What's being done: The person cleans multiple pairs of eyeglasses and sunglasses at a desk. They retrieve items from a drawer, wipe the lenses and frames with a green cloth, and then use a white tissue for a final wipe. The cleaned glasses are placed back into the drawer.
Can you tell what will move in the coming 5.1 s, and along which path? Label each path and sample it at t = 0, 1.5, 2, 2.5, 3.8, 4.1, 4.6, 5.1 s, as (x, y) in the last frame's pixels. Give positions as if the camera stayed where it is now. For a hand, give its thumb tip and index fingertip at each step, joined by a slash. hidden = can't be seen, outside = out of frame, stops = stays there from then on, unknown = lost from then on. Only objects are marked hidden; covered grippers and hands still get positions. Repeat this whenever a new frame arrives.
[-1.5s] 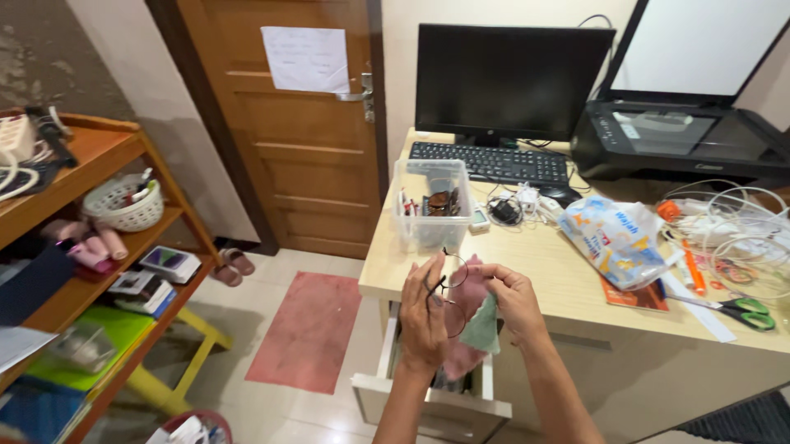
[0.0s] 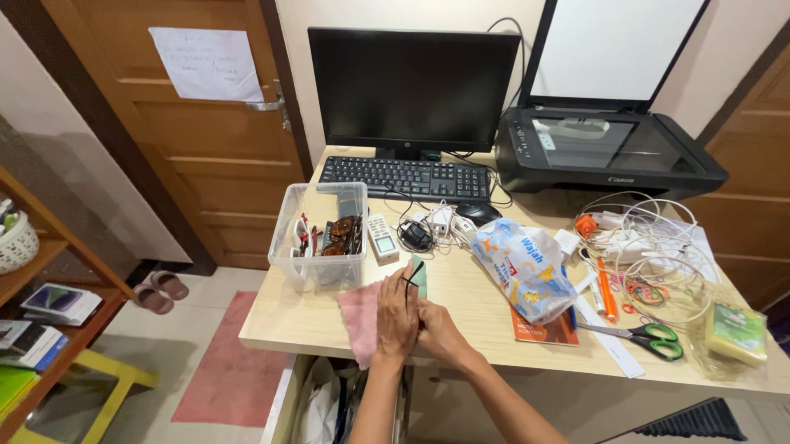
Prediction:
round black-framed eyeglasses: (411, 279) (416, 296) (414, 280) (415, 279) (422, 261) (409, 239) (394, 246) (388, 235)
pink and green cleaning cloth: (370, 314) (387, 309) (381, 308) (378, 302) (421, 216) (416, 233) (395, 231) (403, 256)
left hand: (413, 286)/(410, 262) (411, 282)/(410, 260) (415, 283)/(414, 262) (416, 282)/(413, 260) (414, 259)/(426, 225) (397, 238)/(410, 204) (400, 241)/(407, 200) (381, 243)/(401, 207)
right hand: (413, 326)/(405, 317) (438, 303)/(442, 301) (415, 293)/(411, 285) (423, 301)/(414, 283) (460, 233)/(435, 224) (445, 248)/(419, 233) (405, 259)/(411, 240) (429, 250)/(421, 241)

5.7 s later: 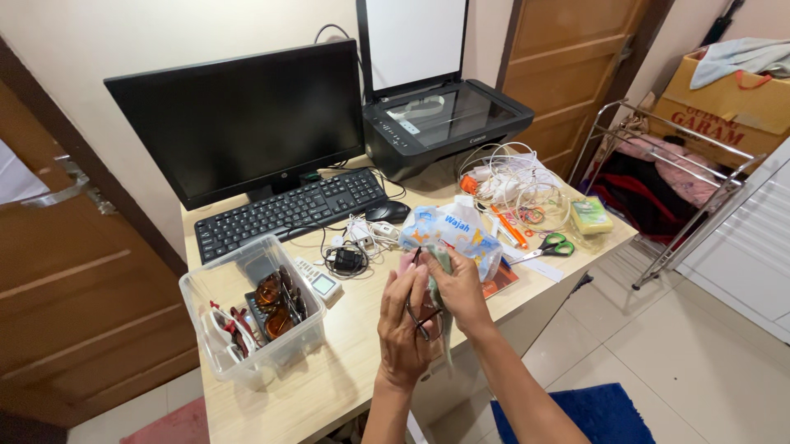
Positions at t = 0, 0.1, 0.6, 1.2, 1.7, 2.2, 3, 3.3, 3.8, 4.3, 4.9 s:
round black-framed eyeglasses: (421, 302) (412, 306) (348, 309) (373, 304) (383, 299) (381, 298) (416, 275) (422, 270) (410, 275) (375, 302) (372, 307)
pink and green cleaning cloth: (433, 281) (431, 307) (383, 265) (425, 307) (429, 327) (415, 287) (408, 336) stops
white tissue: hidden hidden hidden hidden hidden hidden (473, 204) (471, 194) (466, 174) (404, 244) (408, 297)
left hand: (427, 315)/(422, 271) (416, 316)/(411, 272) (341, 341)/(327, 282) (365, 317)/(353, 273) (378, 311)/(363, 269) (375, 305)/(358, 267) (411, 279)/(398, 245) (415, 273)/(403, 241) (403, 278)/(388, 245) (366, 314)/(351, 275) (363, 317)/(353, 279)
right hand: (425, 256)/(416, 256) (428, 255)/(417, 256) (433, 231)/(417, 212) (408, 334)/(398, 309) (418, 319)/(403, 310) (415, 315)/(404, 304) (468, 206)/(480, 201) (480, 172)/(486, 175) (484, 127)/(484, 128) (414, 206)/(410, 205) (434, 266)/(433, 248)

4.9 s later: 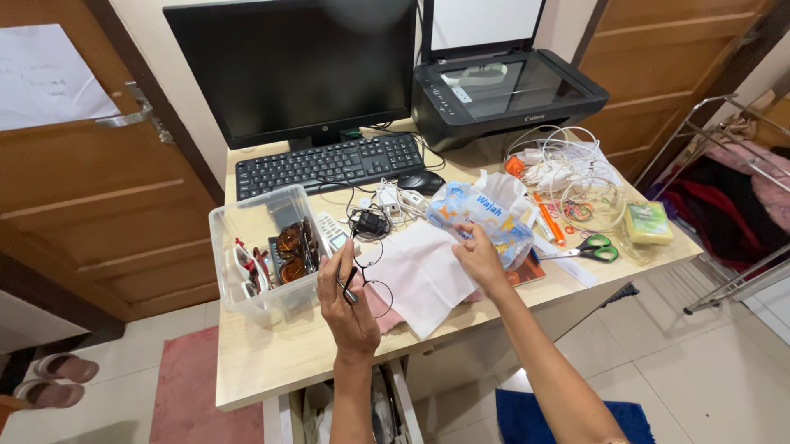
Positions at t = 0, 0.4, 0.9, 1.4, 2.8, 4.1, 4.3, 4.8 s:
round black-framed eyeglasses: (365, 276) (367, 275) (362, 279) (351, 288) (337, 296) (372, 277) (384, 274) (384, 279)
white tissue: (421, 274) (422, 279) (412, 281) (425, 250) (411, 274) (418, 296) (419, 297) (424, 303)
left hand: (352, 284)/(354, 245) (354, 281)/(352, 241) (349, 287)/(346, 246) (336, 297)/(334, 254) (321, 306)/(323, 263) (359, 274)/(357, 240) (373, 269)/(371, 235) (370, 278)/(369, 244)
right hand: (453, 248)/(457, 229) (465, 258)/(445, 243) (468, 284)/(427, 248) (458, 255)/(430, 225) (425, 240)/(422, 235) (451, 328)/(447, 317) (461, 321)/(449, 313) (440, 268)/(450, 254)

